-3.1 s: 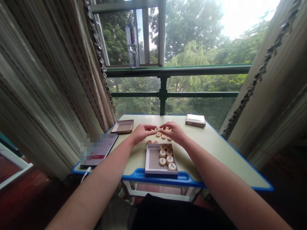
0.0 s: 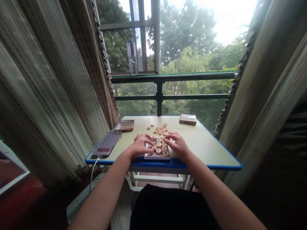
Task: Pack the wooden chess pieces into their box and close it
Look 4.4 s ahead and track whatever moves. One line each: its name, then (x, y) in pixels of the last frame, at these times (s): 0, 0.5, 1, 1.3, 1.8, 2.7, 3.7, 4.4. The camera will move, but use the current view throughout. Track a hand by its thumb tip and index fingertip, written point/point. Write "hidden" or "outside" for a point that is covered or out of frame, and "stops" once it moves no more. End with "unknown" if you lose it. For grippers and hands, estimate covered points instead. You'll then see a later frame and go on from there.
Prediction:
left hand: (155, 151)/(155, 147) (157, 154)/(156, 149) (159, 153)/(158, 147) (159, 153)/(156, 150) (159, 153)/(156, 151) (156, 134)/(154, 134) (159, 128)/(159, 127) (160, 126)/(160, 124)
right hand: (164, 139)/(164, 141) (164, 139)/(164, 142) (164, 139)/(164, 142) (164, 140)/(163, 143) (162, 143)/(160, 144) (169, 130)/(166, 130) (160, 129)/(159, 127) (160, 126)/(159, 125)

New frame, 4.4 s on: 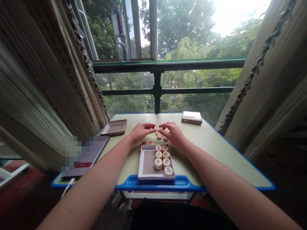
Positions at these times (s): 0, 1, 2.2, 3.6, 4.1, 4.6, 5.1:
round wooden chess piece with black character: (157, 128) (156, 146) (158, 166) (157, 165) (157, 168) stops
left hand: (158, 130)/(159, 127) (155, 151)/(154, 143) (159, 179)/(157, 170) (157, 176)/(156, 173) (154, 173)/(155, 172) (156, 173)/(156, 172) (158, 175)/(156, 172)
right hand: (159, 129)/(158, 128) (158, 149)/(157, 144) (161, 177)/(160, 172) (162, 176)/(161, 175) (162, 175)/(160, 175) (162, 176)/(160, 174) (162, 177)/(159, 178)

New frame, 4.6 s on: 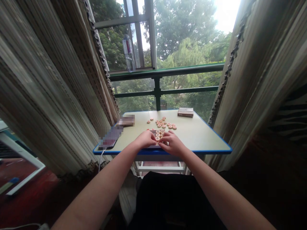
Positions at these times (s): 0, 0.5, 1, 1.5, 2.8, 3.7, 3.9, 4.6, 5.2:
left hand: (156, 143)/(156, 144) (158, 144)/(156, 144) (155, 144)/(156, 143) (157, 145)/(156, 145) (155, 142)/(156, 142) (152, 134)/(154, 135) (154, 126)/(155, 125) (159, 121)/(159, 119) (160, 121)/(160, 120)
right hand: (159, 143)/(158, 144) (159, 144)/(158, 145) (160, 144)/(158, 145) (161, 144)/(158, 146) (159, 145)/(158, 147) (165, 123)/(165, 122) (165, 123)/(165, 121) (163, 122)/(163, 120) (160, 121)/(161, 119)

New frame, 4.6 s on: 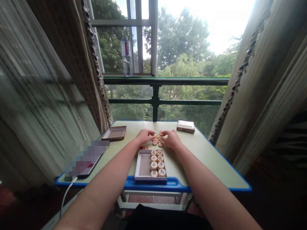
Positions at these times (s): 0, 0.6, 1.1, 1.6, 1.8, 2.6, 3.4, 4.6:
round wooden chess piece with black character: (158, 135) (156, 136) (157, 140) (156, 164) (153, 169) stops
left hand: (155, 136)/(156, 133) (156, 136)/(156, 135) (158, 143)/(158, 139) (156, 171)/(157, 165) (149, 172)/(153, 166) (149, 175)/(154, 170) (148, 174)/(153, 174) (138, 153)/(144, 156)
right hand: (160, 137)/(160, 134) (157, 136)/(158, 134) (157, 143)/(157, 140) (157, 171)/(158, 165) (155, 176)/(156, 170) (156, 175)/(155, 169) (156, 175)/(154, 173) (162, 155)/(160, 154)

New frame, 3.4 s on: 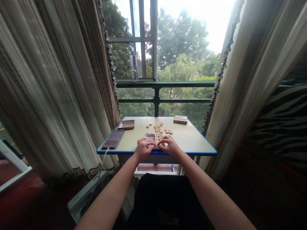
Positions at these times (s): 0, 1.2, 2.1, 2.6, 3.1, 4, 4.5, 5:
left hand: (153, 145)/(156, 145) (146, 133)/(150, 136) (152, 124)/(154, 123) (151, 125)/(154, 123) (149, 126)/(153, 124) (149, 129)/(151, 124) (151, 129)/(150, 127) (152, 129)/(152, 127)
right hand: (158, 146)/(157, 145) (162, 134)/(160, 135) (164, 130)/(166, 130) (160, 124)/(159, 124) (156, 126)/(155, 125) (164, 129)/(164, 128) (164, 127)/(162, 127) (167, 128)/(165, 127)

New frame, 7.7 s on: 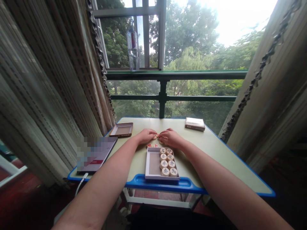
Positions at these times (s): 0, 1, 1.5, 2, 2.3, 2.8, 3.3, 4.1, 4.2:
left hand: (154, 136)/(158, 134) (154, 138)/(152, 132) (153, 137)/(154, 133) (158, 136)/(159, 132) (158, 138)/(160, 133) (158, 137)/(158, 132) (161, 136)/(160, 130) (156, 134)/(155, 132) (155, 134)/(154, 131)

